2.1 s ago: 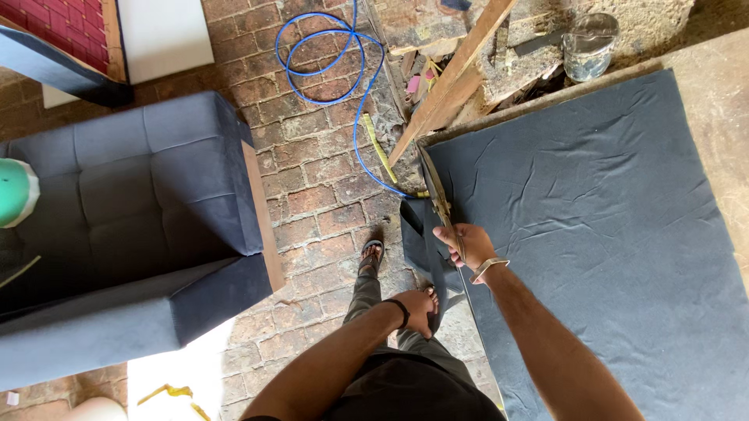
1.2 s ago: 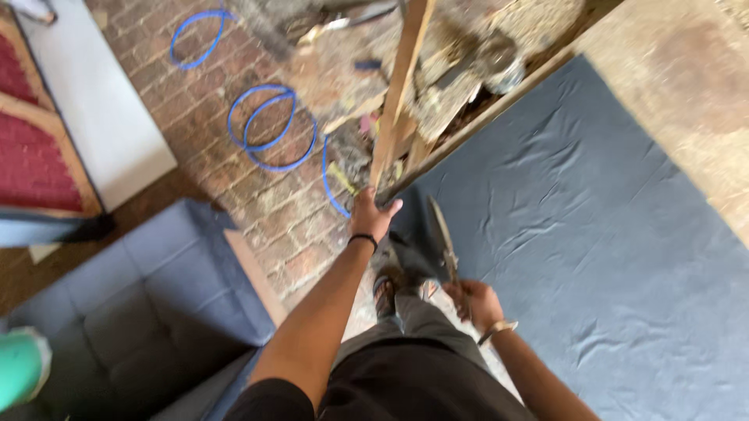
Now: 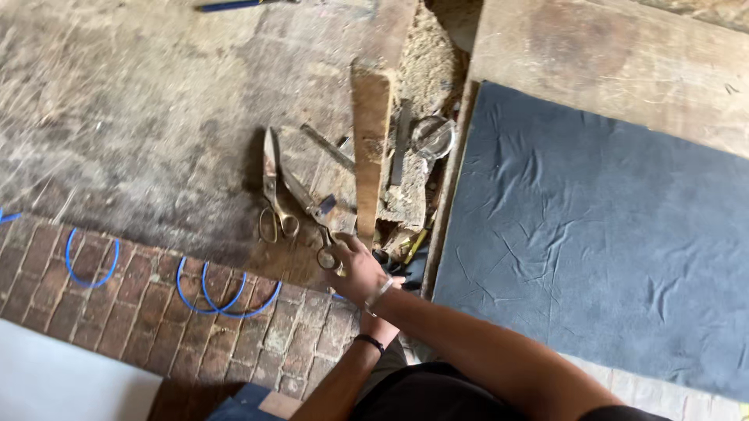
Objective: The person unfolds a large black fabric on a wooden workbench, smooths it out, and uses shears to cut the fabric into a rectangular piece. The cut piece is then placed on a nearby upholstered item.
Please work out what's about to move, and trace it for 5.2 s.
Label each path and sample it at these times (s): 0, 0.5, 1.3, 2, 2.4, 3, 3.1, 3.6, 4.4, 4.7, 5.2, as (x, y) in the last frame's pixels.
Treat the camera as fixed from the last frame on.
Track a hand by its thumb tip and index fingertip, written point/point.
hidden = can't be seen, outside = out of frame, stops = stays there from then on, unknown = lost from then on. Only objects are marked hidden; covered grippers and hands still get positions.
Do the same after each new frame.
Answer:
large brass-handled shears: (314, 210) (289, 199) (289, 199) hidden hidden hidden hidden hidden hidden hidden hidden
rectangular black fabric panel with foam backing: (597, 240) (597, 240) (597, 240) (597, 240) (597, 240) (597, 240) (687, 231) outside outside outside outside
black fabric offcut strip: (410, 271) hidden hidden hidden hidden (621, 343) stops
left hand: (410, 295)/(403, 281) (492, 285)/(501, 271) (565, 215)/(571, 182) (593, 230)/(587, 188) (624, 269)/(622, 228) (616, 340)/(624, 281) (618, 341)/(633, 288) (691, 361)/(730, 352) outside outside outside
right hand: (331, 271)/(331, 247) (517, 280)/(542, 255) (618, 300)/(648, 288) (625, 319)/(651, 306) (748, 355)/outside (744, 355)/(734, 354) (746, 348)/(738, 347) outside outside outside outside

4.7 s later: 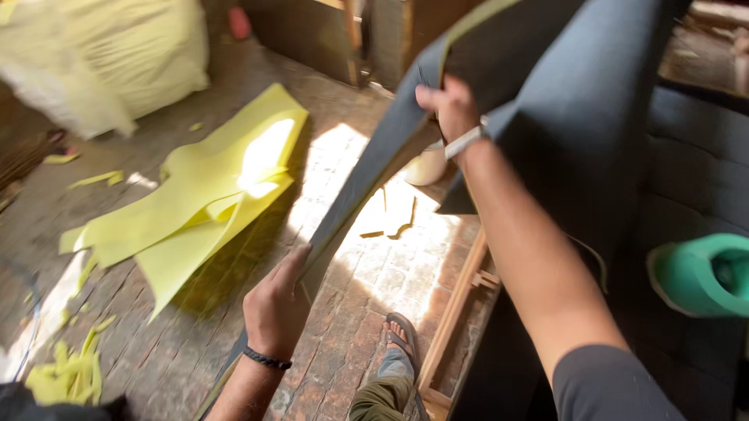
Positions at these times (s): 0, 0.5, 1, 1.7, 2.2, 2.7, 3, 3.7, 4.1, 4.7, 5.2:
rectangular black fabric panel with foam backing: (374, 164) (612, 112) (659, 143) (697, 125) (658, 261) (527, 216) (527, 216) (527, 216) hidden hidden hidden
large crumpled black fabric: (47, 407) (47, 407) (47, 407) (47, 407) (47, 407) (47, 407) (47, 407) (47, 407) (47, 407) (47, 407) outside
left hand: (298, 271)/(311, 246) (531, 232)/(558, 222) (545, 227)/(527, 206) (611, 201)/(624, 190) (690, 245)/(703, 236) (513, 268)/(526, 257) (404, 226)/(401, 220) outside outside outside outside
right hand: (425, 91)/(418, 79) (715, 119)/(708, 127) (589, 252)/(621, 245) (585, 269)/(608, 271) (712, 334)/(747, 343) (544, 299)/(592, 296) (532, 272)/(581, 271) (392, 263)/(395, 248) (182, 345)/(168, 326) outside outside

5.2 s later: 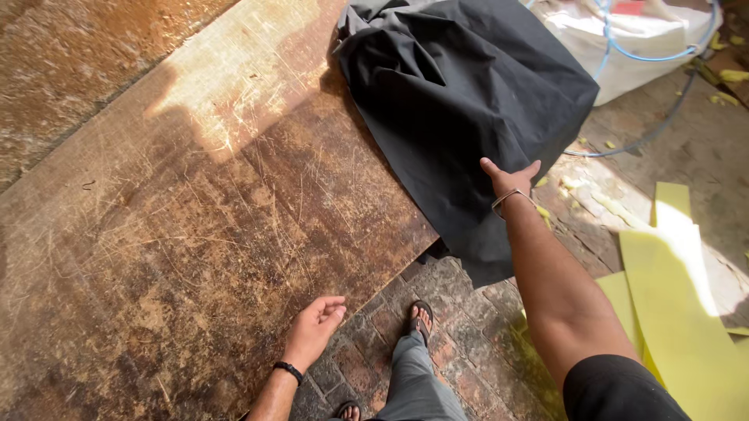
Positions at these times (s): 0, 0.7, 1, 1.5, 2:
large crumpled black fabric: (468, 117) (450, 168) (458, 232) (462, 376) outside
left hand: (341, 311)/(342, 300) (431, 291)/(422, 263) (434, 384)/(452, 370) outside/(447, 383) outside
right hand: (486, 164)/(540, 163) (437, 334)/(426, 331) (543, 347)/(490, 317) outside outside

